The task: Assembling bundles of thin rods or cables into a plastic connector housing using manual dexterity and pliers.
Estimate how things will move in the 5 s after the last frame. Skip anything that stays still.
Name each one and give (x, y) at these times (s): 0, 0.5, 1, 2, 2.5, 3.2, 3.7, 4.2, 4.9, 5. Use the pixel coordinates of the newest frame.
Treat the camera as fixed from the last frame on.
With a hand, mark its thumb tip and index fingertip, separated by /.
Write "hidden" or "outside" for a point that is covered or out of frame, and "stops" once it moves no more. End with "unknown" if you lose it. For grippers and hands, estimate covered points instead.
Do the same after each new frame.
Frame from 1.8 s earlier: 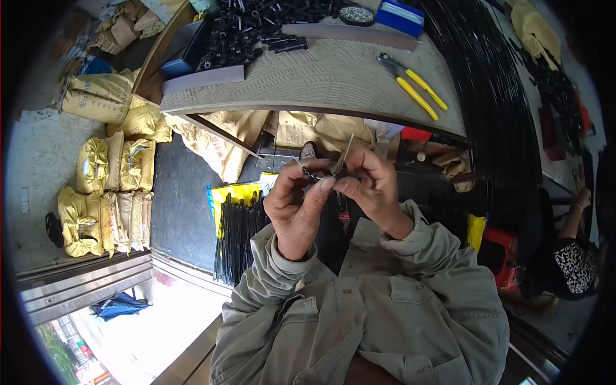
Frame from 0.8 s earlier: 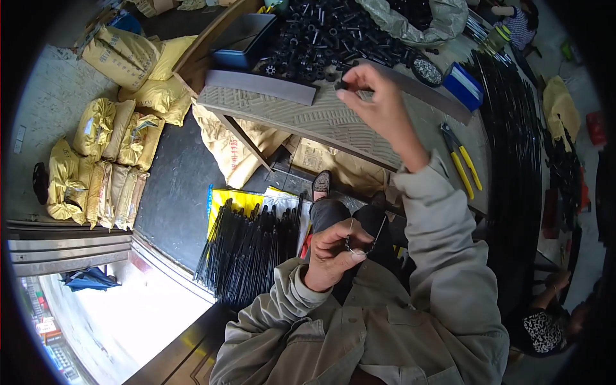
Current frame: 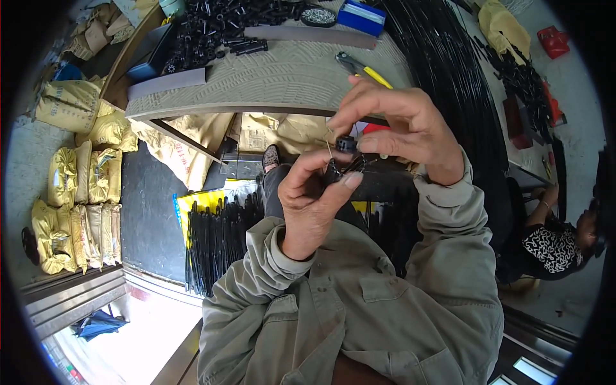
bundle of black ribs threaded on wire: (344, 170) (355, 163) (332, 150) (302, 178) (281, 198) (268, 212) (257, 213) (249, 233) (262, 224) (263, 226)
black plastic ring hub: (346, 144) (356, 143) (330, 136) (298, 167) (284, 192) (270, 206) (257, 204) (239, 235) (254, 215) (254, 218)
left hand: (356, 181)/(342, 157) (367, 174)/(352, 151) (335, 163)/(320, 138) (289, 182)/(283, 157) (271, 206)/(277, 182) (262, 218)/(265, 199) (264, 212)/(250, 186) (256, 241)/(235, 213) (239, 230)/(272, 205) (236, 235)/(270, 212)
right hand: (360, 152)/(347, 141) (372, 156)/(369, 139) (339, 146)/(343, 128) (310, 197)/(311, 174) (291, 224)/(303, 192) (272, 216)/(281, 202) (272, 207)/(271, 190) (271, 228)/(261, 216) (373, 84)/(386, 83) (374, 82)/(388, 81)

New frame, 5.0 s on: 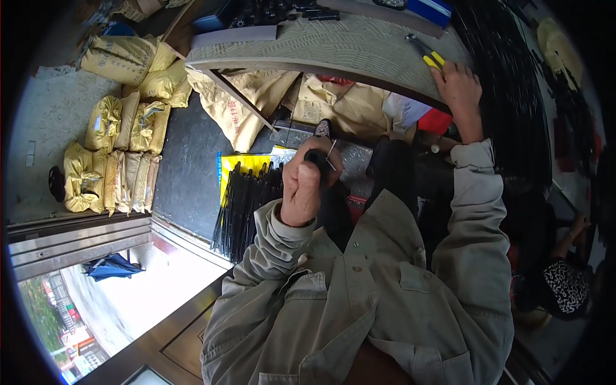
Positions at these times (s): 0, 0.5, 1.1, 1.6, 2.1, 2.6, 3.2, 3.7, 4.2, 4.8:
bundle of black ribs threaded on wire: (322, 169) (318, 170) (323, 161) hidden hidden hidden hidden hidden hidden (327, 151)
black plastic ring hub: (315, 159) (310, 159) (315, 153) (330, 195) (343, 189) (345, 199) (346, 179) (350, 187) (343, 182) (321, 146)
yellow-handled pliers: (428, 54) (353, 139) (366, 151) (387, 195) (395, 178) (400, 213) (401, 154) (395, 179) (394, 175) (402, 35)
left hand: (296, 168)/(330, 161) (293, 169)/(326, 173) (305, 160)/(330, 150) (348, 234)/(362, 178) (366, 226)/(367, 170) (355, 242)/(380, 191) (371, 213)/(376, 159) (362, 224)/(376, 174) (368, 216)/(371, 168) (317, 152)/(332, 135)
right hand: (438, 69)/(451, 70) (402, 117)/(393, 102) (395, 151)/(388, 140) (426, 231)/(415, 209) (426, 194)/(416, 172) (435, 247)/(425, 235) (427, 163)/(425, 152) (416, 224)/(413, 175) (409, 192)/(406, 173) (395, 82)/(389, 82)

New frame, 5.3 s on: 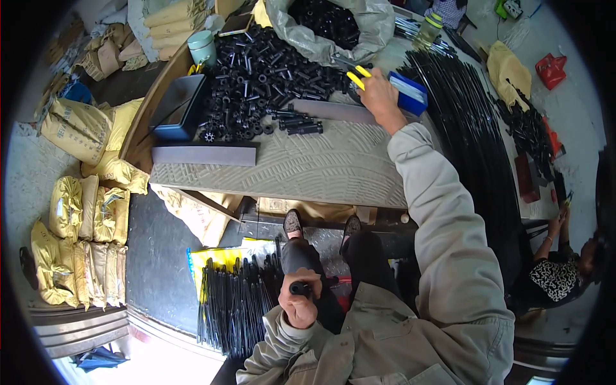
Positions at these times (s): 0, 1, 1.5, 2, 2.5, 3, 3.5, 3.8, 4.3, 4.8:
bundle of black ribs threaded on wire: (310, 288) (340, 303) (339, 302) (387, 326) (392, 335) (385, 336) (359, 326) (341, 325) (350, 324) (347, 326)
black plastic ring hub: (299, 288) (334, 296) (331, 295) (381, 329) (387, 332) (380, 335) (353, 322) (334, 320) (343, 319) (342, 322)
yellow-handled pliers: (354, 71) (391, 81) (414, 123) (438, 289) (452, 316) (445, 317) (421, 303) (387, 302) (394, 305) (384, 309)
left hand: (294, 301)/(311, 277) (330, 314)/(344, 283) (328, 313)/(340, 278) (387, 342)/(387, 300) (390, 345)/(393, 316) (380, 352)/(386, 316) (353, 340)/(359, 302) (328, 338)/(347, 302) (339, 339)/(351, 298) (342, 339)/(354, 300)
right hand: (359, 92)/(363, 86) (375, 107)/(377, 100) (392, 143)/(383, 147) (388, 300)/(395, 294) (400, 333)/(400, 319) (386, 331)/(390, 320) (367, 321)/(375, 312) (403, 291)/(405, 287) (409, 292)/(414, 284) (405, 302)/(399, 298)

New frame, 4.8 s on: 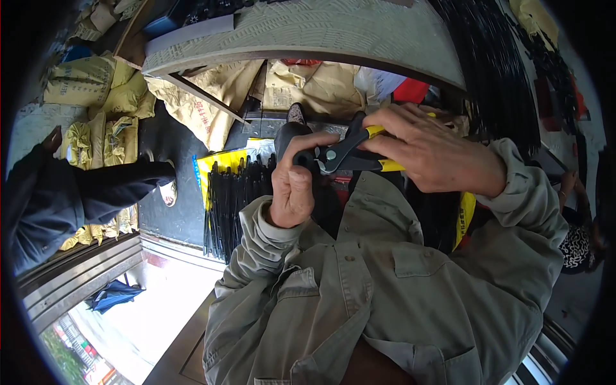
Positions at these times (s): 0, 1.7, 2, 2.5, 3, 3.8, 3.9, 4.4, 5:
yellow-handled pliers: (360, 150) (429, 35) stops
bundle of long black ribs: hidden hidden hidden (488, 16) hidden outside outside outside outside
left hand: (295, 171)/(324, 140) (250, 143)/(237, 129) (330, 136)/(332, 115) (489, 76)/(488, 36) (490, 68)/(489, 38) outside outside outside outside
right hand: (391, 155)/(382, 146) (463, 35)/(479, 25) (460, 32)/(478, 33) (482, 10)/(483, 17) unknown

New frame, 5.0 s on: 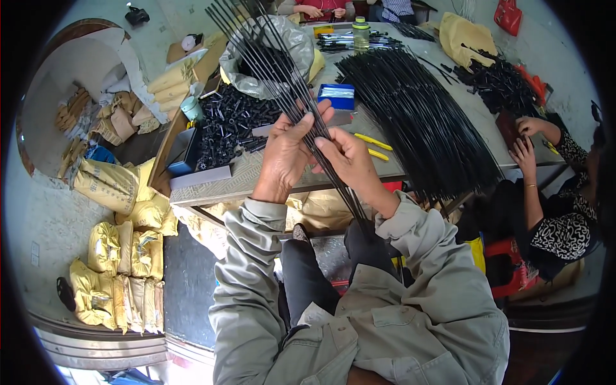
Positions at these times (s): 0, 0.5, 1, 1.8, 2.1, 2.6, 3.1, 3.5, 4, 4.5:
bundle of long black ribs: (303, 120) (310, 124) (309, 128) (283, 125) (291, 125) (309, 133) (301, 144) (290, 172) (299, 174) (301, 163)
left hand: (307, 111)/(313, 97) (303, 106)/(318, 101) (306, 103)/(314, 105) (296, 115)/(298, 103) (305, 113)/(303, 100) (285, 133)/(283, 122) (295, 175)/(300, 167) (272, 112)/(278, 97) (309, 201)/(308, 162) (302, 184)/(310, 154)
right hand: (318, 143)/(315, 146) (323, 141)/(323, 146) (316, 148)/(320, 152) (373, 27)/(373, 36) (415, 92)/(420, 93) (309, 156)/(303, 163) (312, 165)/(298, 171) (304, 211)/(297, 210) (315, 213)/(313, 202) (335, 85)/(337, 86)

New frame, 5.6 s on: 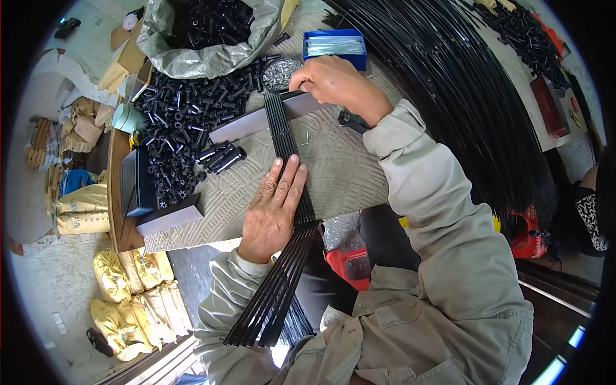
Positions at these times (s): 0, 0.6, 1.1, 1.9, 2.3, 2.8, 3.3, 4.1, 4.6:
bundle of long black ribs: (299, 197) (298, 200) (302, 200) (300, 198) (301, 203) stops
left hand: (286, 204)/(302, 168) (312, 215)/(305, 167) (297, 207)/(304, 167) (303, 210)/(303, 167) (329, 238)/(306, 178) (330, 235)/(307, 177) (328, 234)/(305, 176) (329, 236)/(307, 176) (329, 229)/(312, 174)
right hand: (304, 86)/(295, 86) (294, 86)/(290, 87) (302, 79)/(299, 77) (338, 35)/(337, 34) (342, 39)/(340, 37) (302, 86)/(295, 85) (315, 85)/(308, 87) (301, 89)/(297, 89) (299, 74)/(301, 72)

